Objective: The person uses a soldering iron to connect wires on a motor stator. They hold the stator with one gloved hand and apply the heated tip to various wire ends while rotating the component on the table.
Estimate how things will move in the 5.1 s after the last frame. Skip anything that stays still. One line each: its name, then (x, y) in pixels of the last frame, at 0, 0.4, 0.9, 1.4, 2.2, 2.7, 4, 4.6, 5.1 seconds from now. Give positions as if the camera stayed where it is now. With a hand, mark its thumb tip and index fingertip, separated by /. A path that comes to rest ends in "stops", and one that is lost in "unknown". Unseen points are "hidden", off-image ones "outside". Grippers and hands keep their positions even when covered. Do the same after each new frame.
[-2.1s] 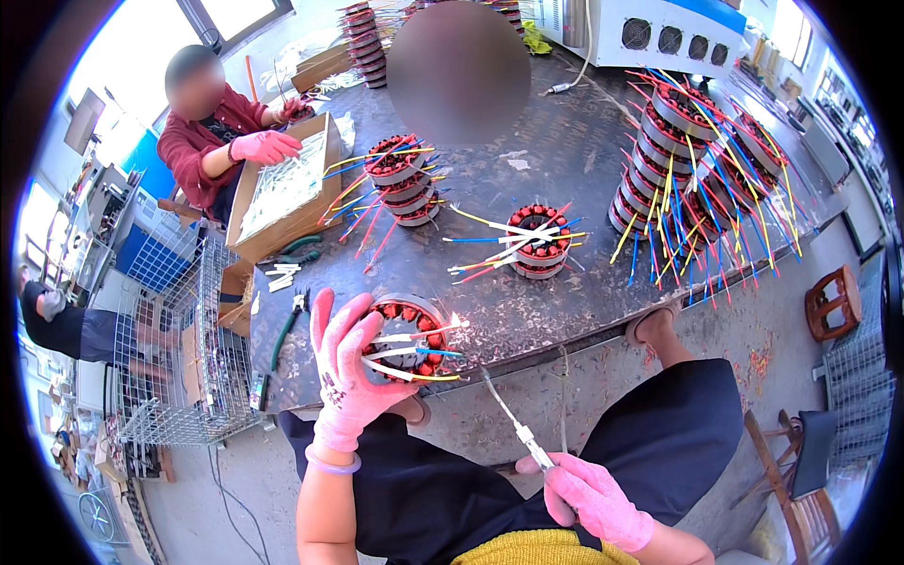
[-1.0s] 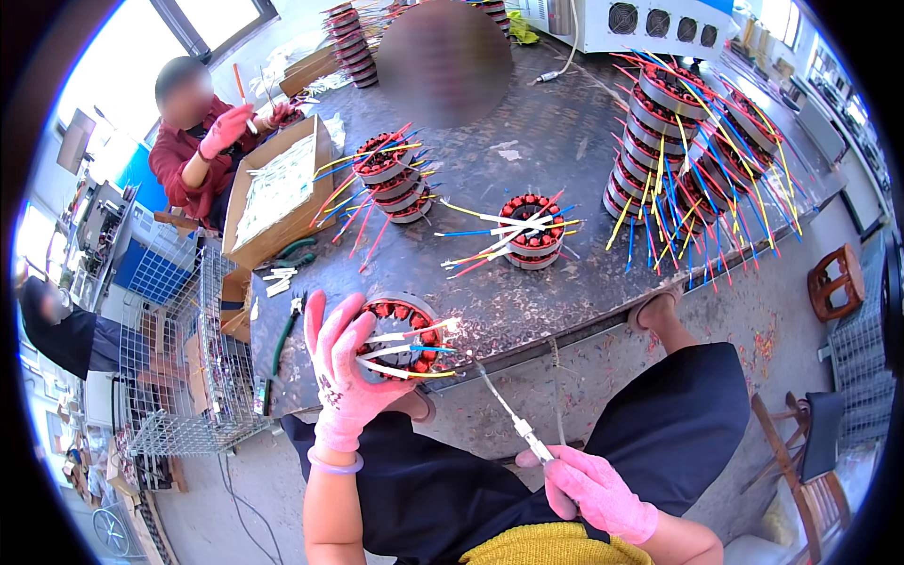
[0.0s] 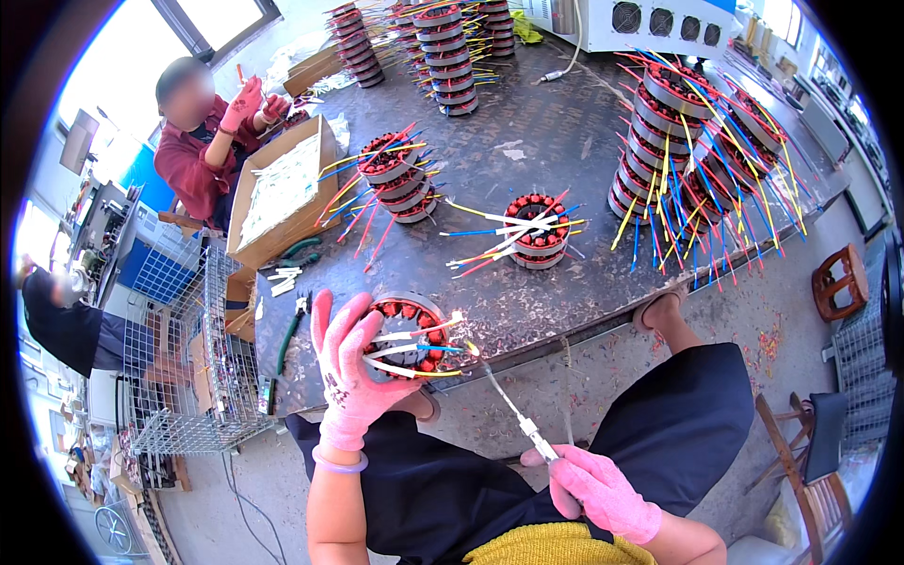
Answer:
thin metal soldering torch: (540, 444) (540, 444) (586, 422) (615, 402) (618, 397) (622, 399) (633, 400) stops
red-coil stator with wire leads: (405, 338) (406, 338) (412, 360) (335, 145) (380, 149) stops
left hand: (426, 368)/(376, 316) (417, 366)/(378, 316) (458, 413)/(370, 324) (361, 173)/(320, 132) (397, 169)/(354, 135) (387, 163)/(363, 131) (384, 157)/(357, 132) (402, 174)/(372, 128) (388, 167)/(364, 125)
right hand: (557, 464)/(527, 462) (555, 466)/(528, 462) (600, 439)/(597, 469) (630, 416)/(624, 454) (634, 411)/(629, 449) (638, 411)/(630, 450) (648, 414)/(639, 455) (649, 416)/(641, 455) (642, 419)/(632, 453)

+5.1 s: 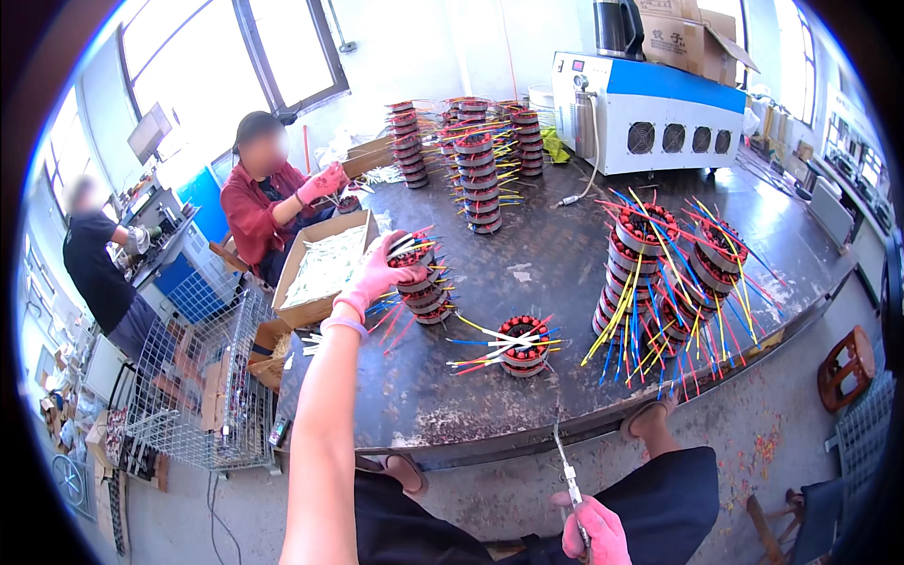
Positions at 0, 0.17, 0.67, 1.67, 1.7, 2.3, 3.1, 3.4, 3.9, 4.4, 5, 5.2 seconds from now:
thin metal soldering torch: (573, 487) (573, 486) (584, 487) (536, 503) (536, 503) (534, 501) (528, 503) (522, 505) (533, 499) (533, 497) (528, 500) (518, 507)
red-coil stator with wire leads: (524, 339) (524, 339) (524, 339) (431, 417) (432, 416) (435, 418) (432, 424) (434, 423) (417, 415) (387, 408) (413, 415) (429, 426)
left hand: (417, 275)/(404, 233) (420, 280)/(404, 236) (454, 289)/(448, 255) (441, 448)/(433, 385) (441, 449)/(434, 385) (467, 443)/(441, 383) (435, 456)/(439, 391) (432, 456)/(434, 392) (431, 455)/(414, 376) (423, 452)/(364, 361) (428, 453)/(417, 376) (432, 457)/(440, 392)
right hand: (583, 501)/(573, 529) (585, 499)/(573, 529) (595, 500)/(583, 532) (543, 516)/(526, 516) (542, 517)/(524, 517) (538, 514)/(524, 513) (533, 518)/(520, 515) (528, 519)/(511, 518) (536, 516)/(520, 512) (537, 513)/(522, 511) (531, 520)/(518, 514) (521, 527)/(508, 519)

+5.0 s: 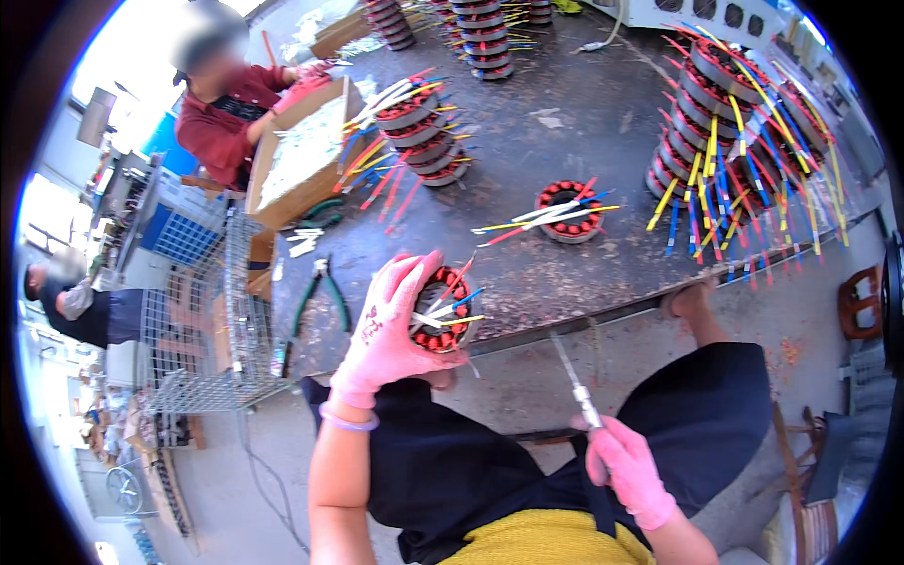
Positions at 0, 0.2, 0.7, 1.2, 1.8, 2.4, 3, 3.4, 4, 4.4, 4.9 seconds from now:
thin metal soldering torch: (588, 407) (576, 416) (565, 415) (564, 413) (558, 415) stops
red-coil stator with wire leads: (436, 309) (458, 319) (457, 316) stops
left hand: (461, 357)/(435, 255) (466, 359)/(468, 272) stops
right hand: (594, 435)/(576, 424) (581, 443)/(563, 430) (574, 438)/(554, 430) (572, 439)/(551, 430) (569, 441)/(548, 430) (567, 440)/(547, 431) stops

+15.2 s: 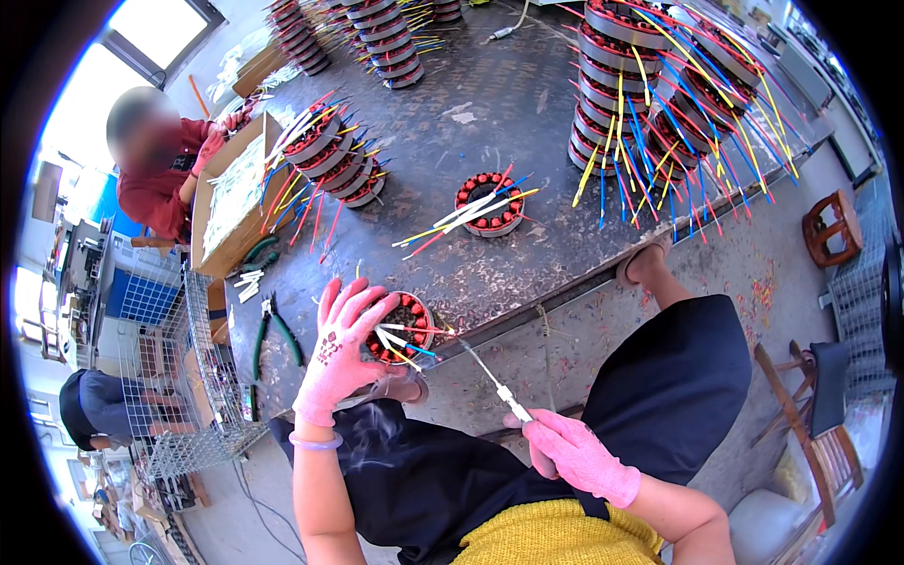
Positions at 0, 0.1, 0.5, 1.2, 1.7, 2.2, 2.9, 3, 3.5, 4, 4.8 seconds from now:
thin metal soldering torch: (516, 407) (514, 406) (514, 406) (512, 405) (529, 402) (587, 372) (590, 359) (590, 361) (591, 366) (607, 364) (540, 404)
red-coil stator with wire leads: (397, 328) (397, 327) (397, 329) (395, 329) (398, 333) (298, 235) (296, 119) stops
red-coil stator with wire leads: (489, 205) (489, 205) (489, 205) (489, 205) (489, 205) (489, 205) (489, 205) (489, 205) (489, 205) (489, 205) (378, 328)
left hand: (399, 372)/(397, 297) (399, 372)/(398, 297) (398, 374)/(396, 297) (397, 371)/(395, 296) (408, 371)/(399, 303) (323, 295)/(279, 204) (323, 140)/(288, 112) (319, 137)/(290, 111) (302, 136)/(282, 112) (493, 246)/(455, 165) (406, 359)/(371, 283)
right hand: (529, 427)/(506, 426) (529, 427)/(506, 426) (530, 427)/(506, 426) (528, 426)/(505, 426) (545, 421)/(519, 418) (599, 388)/(594, 416) (609, 375)/(606, 415) (608, 376)/(606, 416) (608, 381)/(606, 422) (623, 385)/(589, 380) (552, 429)/(532, 421)

